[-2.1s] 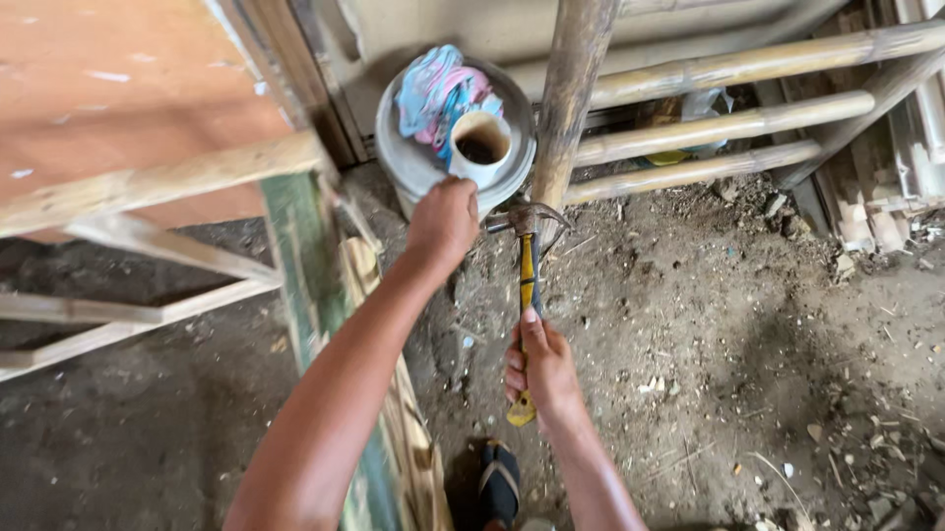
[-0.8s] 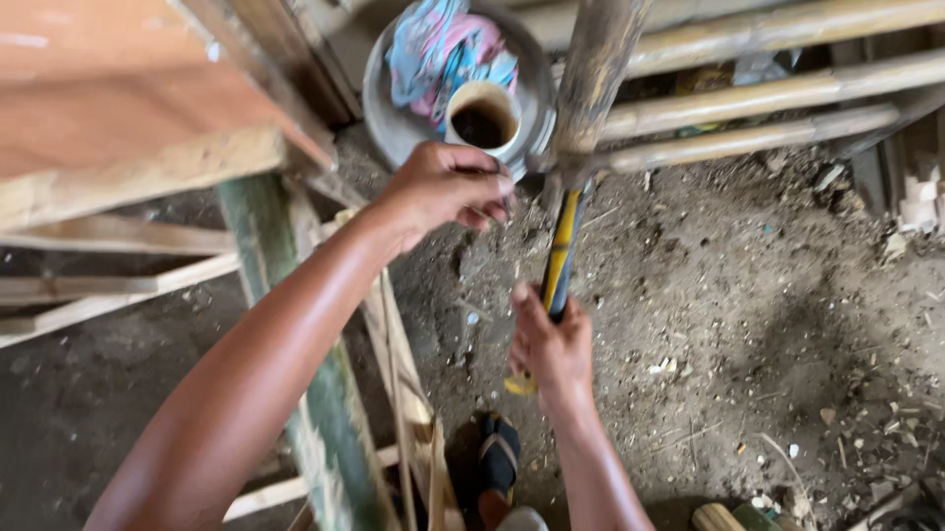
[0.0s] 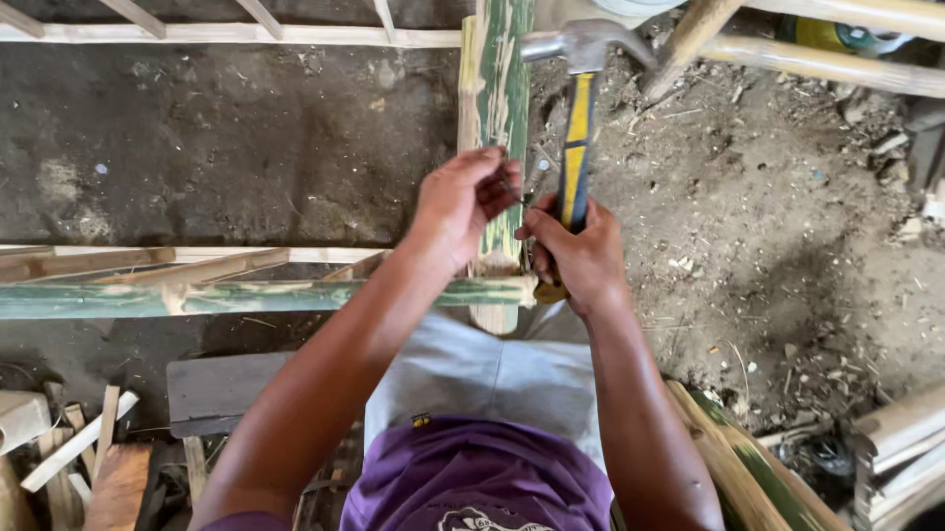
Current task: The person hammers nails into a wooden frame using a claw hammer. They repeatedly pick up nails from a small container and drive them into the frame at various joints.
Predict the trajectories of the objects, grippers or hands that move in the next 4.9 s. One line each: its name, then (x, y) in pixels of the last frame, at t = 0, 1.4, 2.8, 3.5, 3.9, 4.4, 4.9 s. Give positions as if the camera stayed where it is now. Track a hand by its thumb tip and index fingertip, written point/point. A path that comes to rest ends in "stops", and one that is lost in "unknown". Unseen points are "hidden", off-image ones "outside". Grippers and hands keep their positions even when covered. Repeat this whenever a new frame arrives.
claw hammer with yellow and black handle: (576, 145) (557, 355) (552, 344) (538, 365) (536, 358) (534, 336) (565, 380)
small bunch of nails: (503, 180) (473, 301) (488, 284) hidden hidden hidden (432, 259)
left hand: (489, 161)/(501, 156) (462, 308)/(468, 313) (486, 288)/(483, 289) (476, 296)/(485, 297) (426, 273)/(435, 243) (415, 243)/(420, 223) (417, 247)/(420, 223)
right hand: (531, 213)/(539, 211) (570, 405)/(573, 405) (564, 387)/(565, 405) (562, 412)/(565, 407) (555, 407)/(567, 388) (548, 393)/(559, 390) (557, 413)/(563, 397)

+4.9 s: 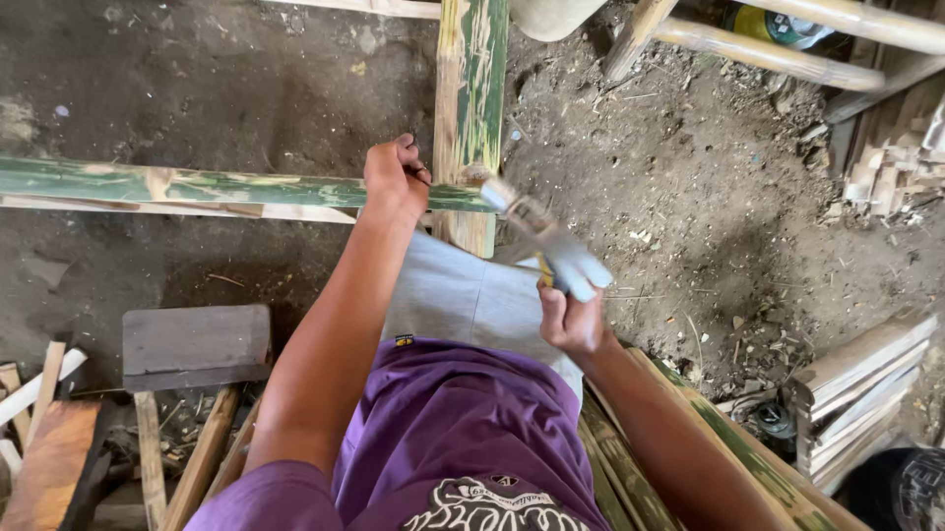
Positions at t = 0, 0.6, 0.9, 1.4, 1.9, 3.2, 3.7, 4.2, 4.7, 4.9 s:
claw hammer with yellow and black handle: (543, 254) (539, 214) (527, 173) (527, 195) (533, 228) (523, 244) (538, 238) (550, 239) (542, 241) (541, 242)
small bunch of nails: (418, 173) (442, 171) (460, 200) (492, 250) (458, 194) hidden hidden (468, 172) hidden hidden
left hand: (405, 156)/(407, 139) (432, 152)/(437, 136) (477, 181)/(481, 174) (488, 225)/(498, 229) (456, 196)/(455, 197) (457, 211)/(457, 215) (459, 207)/(454, 211) (462, 178)/(466, 177) (483, 195)/(484, 187) (477, 197)/(481, 195)
right hand: (536, 280)/(541, 275) (536, 243)/(543, 264) (504, 213)/(507, 227) (512, 234)/(514, 252) (541, 261)/(550, 271) (536, 282)/(546, 289) (554, 269)/(562, 278) (555, 272)/(555, 294) (549, 275)/(550, 296) (548, 275)/(550, 296)

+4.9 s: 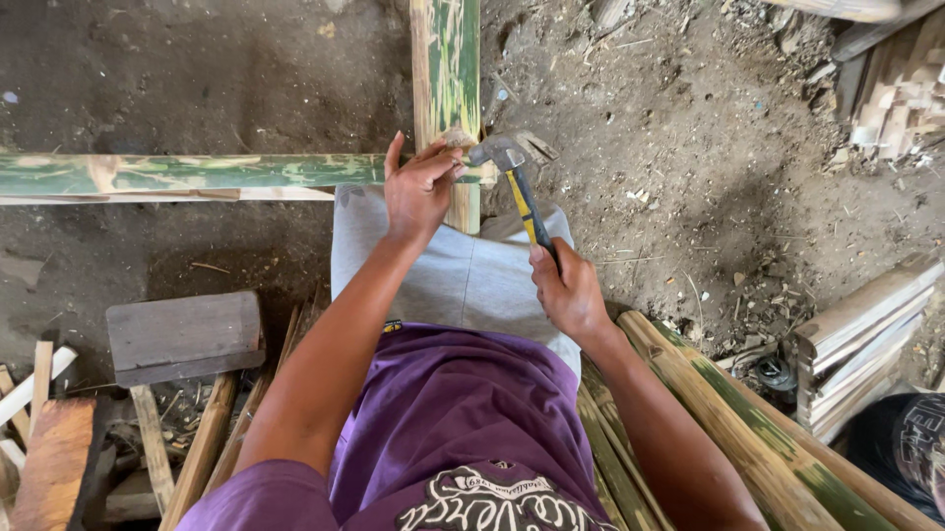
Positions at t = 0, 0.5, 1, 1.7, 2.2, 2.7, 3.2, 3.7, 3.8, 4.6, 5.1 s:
claw hammer with yellow and black handle: (526, 211) (516, 210) (565, 230) (599, 251) (512, 201) (513, 203) (506, 152) outside outside hidden hidden
left hand: (456, 165)/(460, 162) (454, 168)/(462, 174) (451, 170)/(457, 165) (419, 182)/(419, 168) (419, 182)/(416, 172) (416, 185)/(417, 173) (457, 189)/(416, 186) (323, 25)/(321, 34) outside unknown
right hand: (534, 247)/(538, 269) (539, 256)/(547, 264) (549, 265)/(554, 258) (548, 263)/(548, 252) (530, 240)/(543, 236) (537, 236)/(547, 236) (525, 187)/(534, 198) outside/(411, 33) outside unknown

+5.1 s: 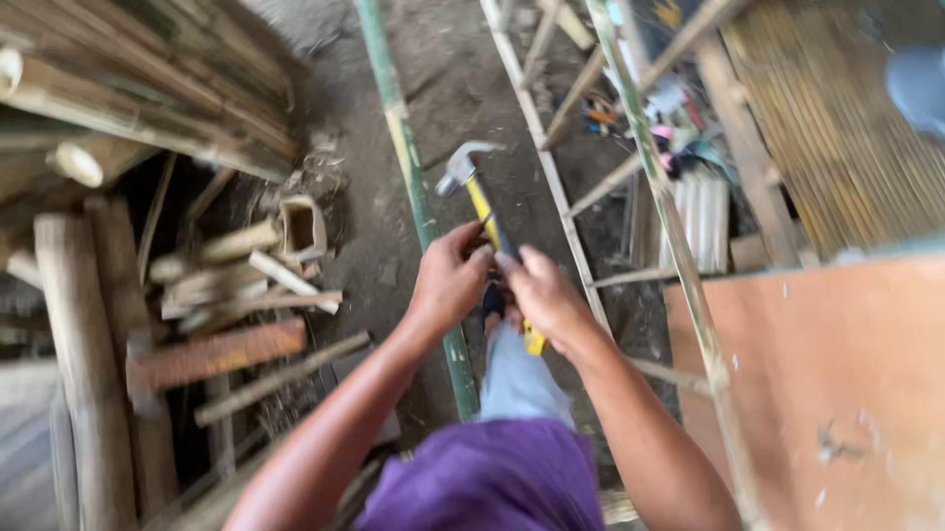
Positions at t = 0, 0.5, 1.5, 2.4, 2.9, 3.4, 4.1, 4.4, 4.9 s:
claw hammer with yellow and black handle: (489, 224) outside outside outside outside outside outside outside outside
left hand: (487, 244)/(487, 217) outside outside outside outside outside outside outside outside
right hand: (501, 250)/(497, 267) outside outside outside outside outside outside outside outside

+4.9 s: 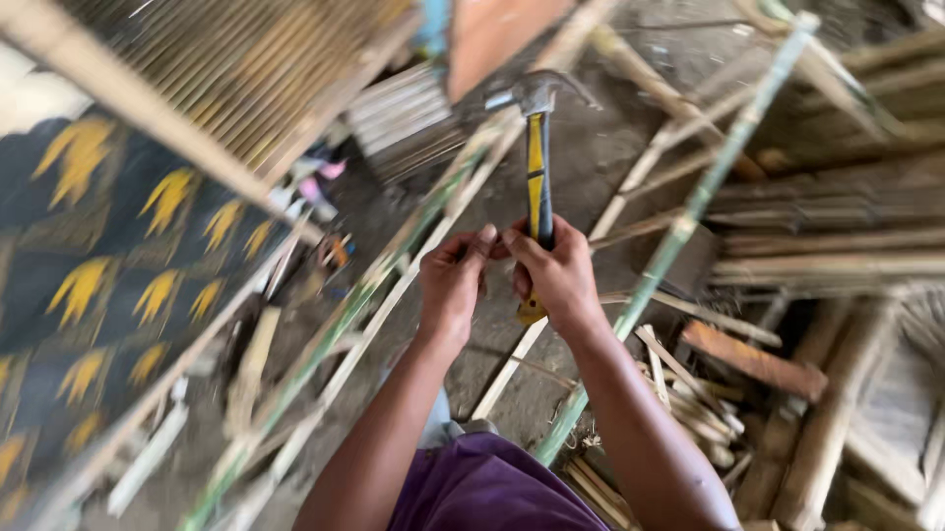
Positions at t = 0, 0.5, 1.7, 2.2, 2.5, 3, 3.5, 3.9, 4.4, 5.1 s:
claw hammer with yellow and black handle: (537, 177) outside outside outside outside outside outside outside outside outside
left hand: (490, 234)/(497, 245) (680, 6)/(676, 15) outside outside outside outside outside outside outside outside
right hand: (513, 234)/(515, 236) (690, 6)/(684, 12) outside outside outside outside outside outside outside outside

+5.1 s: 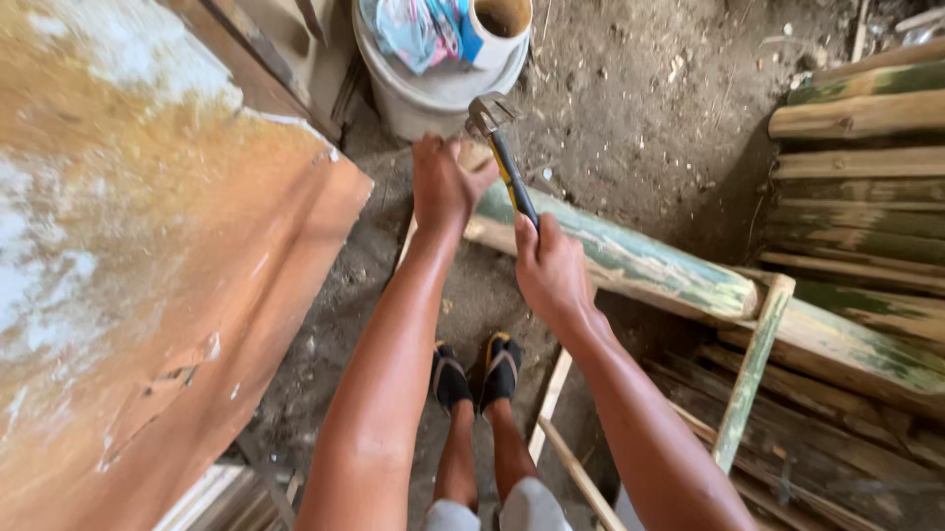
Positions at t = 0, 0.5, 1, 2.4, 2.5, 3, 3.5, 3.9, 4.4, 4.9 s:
claw hammer with yellow and black handle: (511, 180) (513, 191) (757, 251) (836, 347) (836, 347) (865, 354) (867, 345) (885, 359) (839, 343) (881, 359)
left hand: (499, 158)/(465, 139) (490, 164)/(462, 143) (690, 239)/(678, 203) (809, 274)/(799, 268) (807, 275)/(797, 269) (789, 278)/(783, 278) (801, 279)/(806, 273) (800, 290)/(810, 262) (792, 312)/(797, 244) (785, 309)/(788, 240)
right hand: (525, 222)/(539, 245) (529, 226)/(542, 248) (703, 280)/(701, 290) (825, 373)/(804, 376) (827, 373)/(806, 374) (865, 375)/(836, 382) (861, 379)/(840, 388) (876, 386)/(848, 395) (844, 383)/(824, 388) (858, 381)/(829, 389)

